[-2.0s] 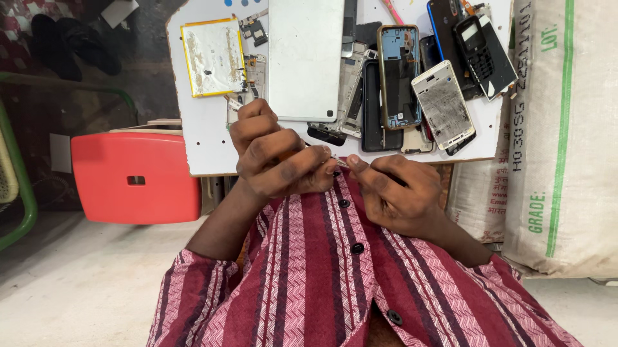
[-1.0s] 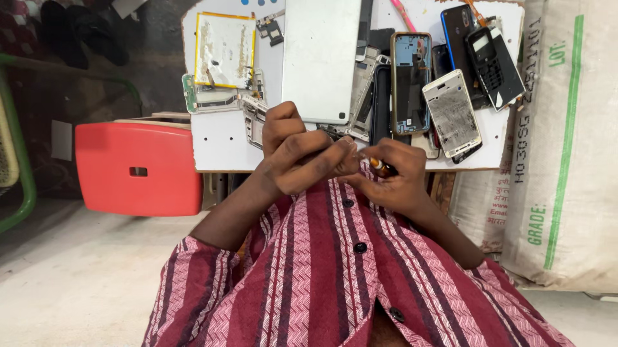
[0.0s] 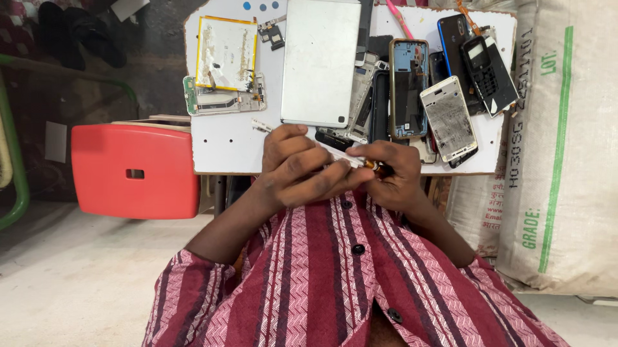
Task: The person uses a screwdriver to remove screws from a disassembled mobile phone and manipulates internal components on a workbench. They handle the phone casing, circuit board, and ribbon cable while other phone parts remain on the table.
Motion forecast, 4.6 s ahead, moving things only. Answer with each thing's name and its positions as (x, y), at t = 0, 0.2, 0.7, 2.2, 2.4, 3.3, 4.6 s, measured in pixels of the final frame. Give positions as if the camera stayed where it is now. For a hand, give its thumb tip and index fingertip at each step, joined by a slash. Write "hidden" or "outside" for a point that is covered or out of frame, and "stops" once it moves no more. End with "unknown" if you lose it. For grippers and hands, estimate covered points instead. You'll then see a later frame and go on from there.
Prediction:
orange screwdriver: (376, 167) (388, 162) hidden hidden hidden hidden hidden
left hand: (371, 173)/(340, 172) (366, 160)/(347, 163) (364, 163)/(341, 168) (361, 166)/(355, 168) (362, 165)/(357, 167) (359, 168)/(354, 169) (368, 176)/(353, 169)
right hand: (356, 169)/(353, 151) (370, 176)/(369, 145) (376, 172)/(376, 160) (368, 171)/(364, 166) (361, 173)/(356, 167) (361, 176)/(365, 174) (364, 181)/(366, 170)

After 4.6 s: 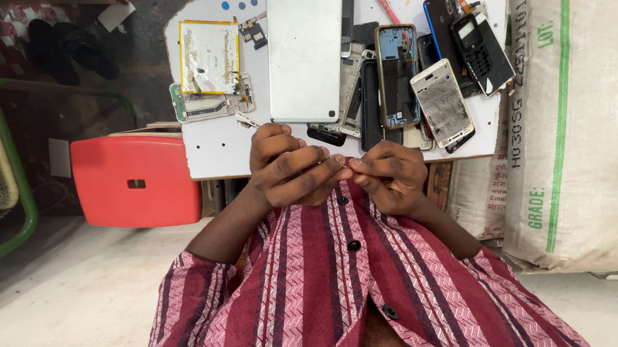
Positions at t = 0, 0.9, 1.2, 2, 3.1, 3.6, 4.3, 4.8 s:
left hand: (357, 170)/(340, 165) (356, 166)/(342, 165) (356, 169)/(342, 166) (351, 167)/(338, 164) (349, 160)/(330, 165) stops

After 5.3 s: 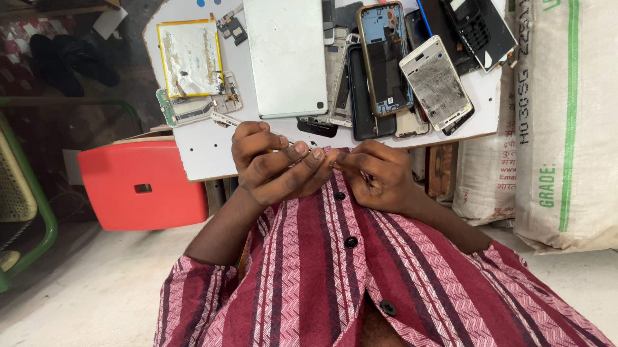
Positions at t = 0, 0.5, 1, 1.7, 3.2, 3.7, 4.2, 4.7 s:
white phone frame with screen and ribbon cable: (280, 139) (279, 138) (278, 138) (280, 136) (270, 130) (260, 133) (248, 128) (251, 128)
orange screwdriver: hidden hidden hidden hidden hidden hidden (318, 143) (306, 164)
left hand: (335, 151)/(322, 160) (333, 150)/(321, 159) (334, 150)/(319, 160) (332, 149)/(320, 158) (326, 143)/(308, 155) (322, 150)/(303, 161) (220, 151)/(198, 149) (197, 79)/(187, 85)
right hand: (346, 166)/(338, 161) (343, 166)/(339, 158) (345, 167)/(340, 157) (346, 166)/(340, 158) (337, 153)/(333, 150) (332, 156)/(324, 146) (309, 162)/(308, 136) (300, 198)/(295, 164)

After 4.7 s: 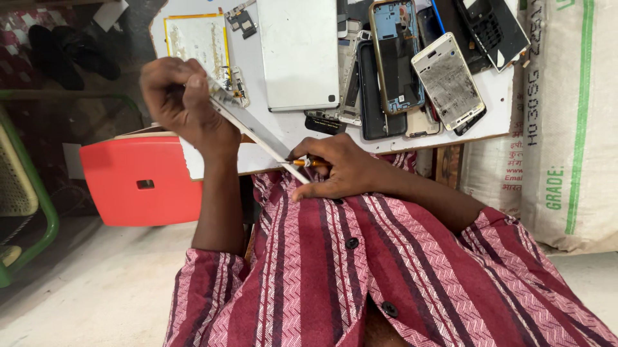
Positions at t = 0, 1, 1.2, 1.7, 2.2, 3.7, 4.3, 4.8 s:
white phone frame with screen and ribbon cable: (251, 126) (267, 126) stops
orange screwdriver: (307, 163) (305, 117) (310, 116) (309, 121) (318, 144) (301, 126) (304, 137) (308, 139)
left hand: (196, 77)/(186, 83) (225, 60)/(221, 62) stops
right hand: (300, 197)/(296, 162) (292, 120)/(278, 109) (292, 112)/(276, 104) (289, 122)/(276, 110) (293, 143)/(286, 131) (273, 125)/(270, 115) (274, 135)/(272, 126) (276, 136)/(278, 130)

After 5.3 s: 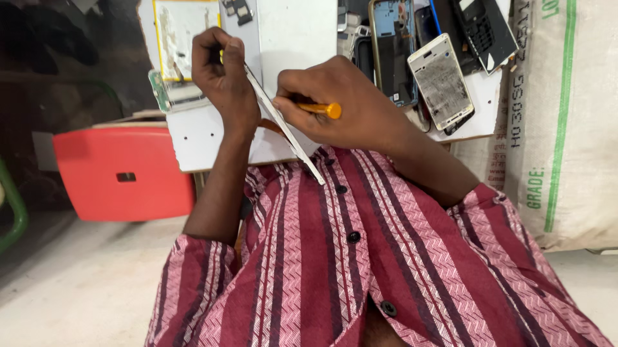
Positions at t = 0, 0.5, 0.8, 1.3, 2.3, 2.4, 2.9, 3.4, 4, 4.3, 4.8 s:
orange screwdriver: (309, 107) (297, 92) (301, 76) (285, 98) (293, 81) (300, 75) (311, 76) (321, 108) (361, 326) (350, 326) (397, 325)
right hand: (277, 105)/(291, 104) (270, 91)/(286, 90) (267, 84)/(282, 95) (261, 92)/(280, 90) (262, 73)/(283, 81) (263, 67)/(278, 78) (275, 68)/(292, 91) (293, 118)/(300, 113) (378, 324)/(378, 302) (380, 295)/(373, 280) (393, 264)/(396, 269)

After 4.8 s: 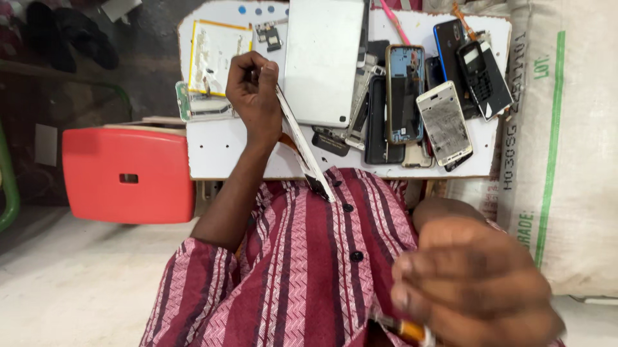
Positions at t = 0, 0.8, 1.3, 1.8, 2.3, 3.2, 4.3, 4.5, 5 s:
orange screwdriver: (408, 331) (330, 114) (331, 120) (323, 145) (326, 155) (337, 127) (325, 83) (329, 84) (324, 112)
right hand: (406, 273)/(407, 279) (318, 127)/(316, 109) (310, 126)/(313, 112) (303, 137)/(310, 125) (306, 146)/(314, 138) (319, 137)/(327, 128) (302, 109)/(317, 103) (304, 102)/(314, 103) (300, 125)/(319, 112)

